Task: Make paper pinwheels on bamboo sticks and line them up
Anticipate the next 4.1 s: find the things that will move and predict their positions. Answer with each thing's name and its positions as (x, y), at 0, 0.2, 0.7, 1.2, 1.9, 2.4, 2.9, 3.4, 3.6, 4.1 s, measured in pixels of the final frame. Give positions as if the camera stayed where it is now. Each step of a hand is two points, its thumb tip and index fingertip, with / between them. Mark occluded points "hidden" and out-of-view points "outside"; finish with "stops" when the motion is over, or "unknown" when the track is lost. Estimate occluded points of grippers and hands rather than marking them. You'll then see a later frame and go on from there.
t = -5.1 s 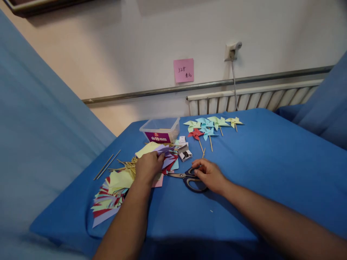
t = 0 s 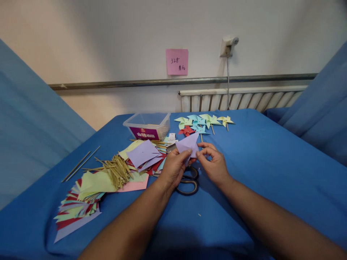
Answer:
purple pinwheel paper: (188, 146) (189, 145) (188, 146) (190, 149) (192, 158) (195, 150) (195, 152) (194, 153) (195, 154) (186, 148)
left hand: (195, 150)/(193, 146) (195, 150)/(193, 146) (195, 151)/(192, 147) (194, 153)/(192, 148) (195, 160)/(194, 159) (195, 152)/(192, 152) (197, 154)/(194, 154) (197, 156)/(193, 156) (197, 155)/(195, 153) (187, 150)/(186, 144)
right hand: (198, 153)/(198, 158) (198, 153)/(198, 158) (196, 155)/(196, 160) (197, 152)/(201, 144) (192, 157)/(194, 151) (197, 148)/(200, 146) (195, 150)/(198, 148) (196, 150)/(199, 149) (196, 150)/(199, 149) (198, 159)/(194, 148)

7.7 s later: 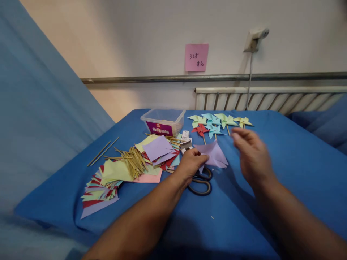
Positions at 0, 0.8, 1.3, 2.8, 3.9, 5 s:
purple pinwheel paper: (212, 155) (211, 153) (211, 150) (205, 147) (208, 151) (209, 154)
left hand: (210, 158)/(210, 154) (211, 155)/(206, 153) (213, 152)/(210, 148) (206, 148)/(204, 143) (213, 154)/(209, 150) (213, 155)/(208, 150)

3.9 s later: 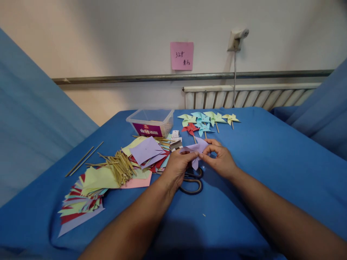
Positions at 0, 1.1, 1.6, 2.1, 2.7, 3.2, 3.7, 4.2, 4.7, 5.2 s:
purple pinwheel paper: (197, 151) (198, 153) (203, 164) (201, 156) (200, 152) (196, 151) (193, 148) (192, 146) (194, 148) (196, 150)
left hand: (202, 154)/(198, 150) (201, 155)/(198, 150) (203, 164)/(201, 152) (201, 158)/(195, 146) (205, 153)/(203, 150) (199, 151)/(197, 147) (194, 147)/(192, 144) (193, 146)/(192, 143) (197, 150)/(196, 146) (200, 152)/(197, 148)
right hand: (200, 154)/(204, 158) (204, 147)/(208, 139) (200, 157)/(199, 147) (200, 153)/(202, 145) (202, 148)/(208, 143) (203, 148)/(207, 143) (207, 147)/(209, 140) (199, 161)/(194, 156) (199, 153)/(201, 157) (199, 153)/(203, 158)

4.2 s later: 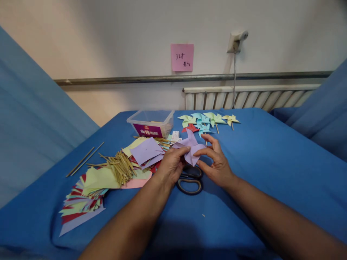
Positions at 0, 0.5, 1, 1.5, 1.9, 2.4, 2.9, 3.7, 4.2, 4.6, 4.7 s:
purple pinwheel paper: (191, 147) (194, 149) (195, 151) (196, 151) (196, 151) (196, 152) (198, 157) (198, 154) (175, 138) stops
left hand: (193, 147)/(191, 143) (197, 151)/(196, 147) (199, 153)/(197, 149) (200, 154)/(197, 151) (199, 154)/(198, 150) (199, 155)/(198, 150) (199, 160)/(201, 156) (199, 155)/(193, 157) (176, 139)/(171, 141) stops
right hand: (199, 162)/(194, 157) (199, 154)/(201, 158) (199, 154)/(203, 159) (199, 155)/(202, 160) (198, 156)/(202, 160) (198, 156)/(202, 160) (199, 155)/(204, 149) (200, 150)/(204, 148) (199, 152)/(197, 151) (180, 153)/(177, 152) (179, 152)/(176, 151)

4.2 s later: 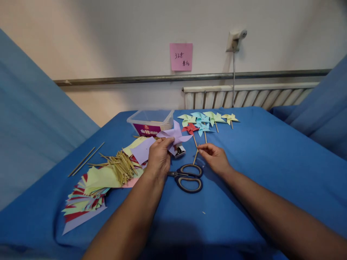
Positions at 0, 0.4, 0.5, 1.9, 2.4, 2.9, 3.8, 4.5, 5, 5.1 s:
purple pinwheel paper: (175, 137) (173, 136) (173, 137) (175, 137) (179, 138) (183, 140) (186, 143) (196, 147) stops
small metal pin: hidden hidden hidden hidden (201, 158) (205, 160) (205, 159) (199, 152) stops
left hand: (176, 138)/(171, 140) (175, 138)/(170, 139) (175, 138)/(170, 139) (177, 138)/(172, 140) (180, 140)/(176, 142) (184, 141)/(180, 143) (187, 143)/(183, 147) (199, 150)/(196, 155) stops
right hand: (199, 150)/(197, 149) (180, 152)/(177, 151) (179, 151)/(176, 150) (179, 148)/(177, 148) (200, 156)/(203, 160) (209, 160)/(206, 161) (208, 159)/(208, 162) (203, 151)/(201, 153) stops

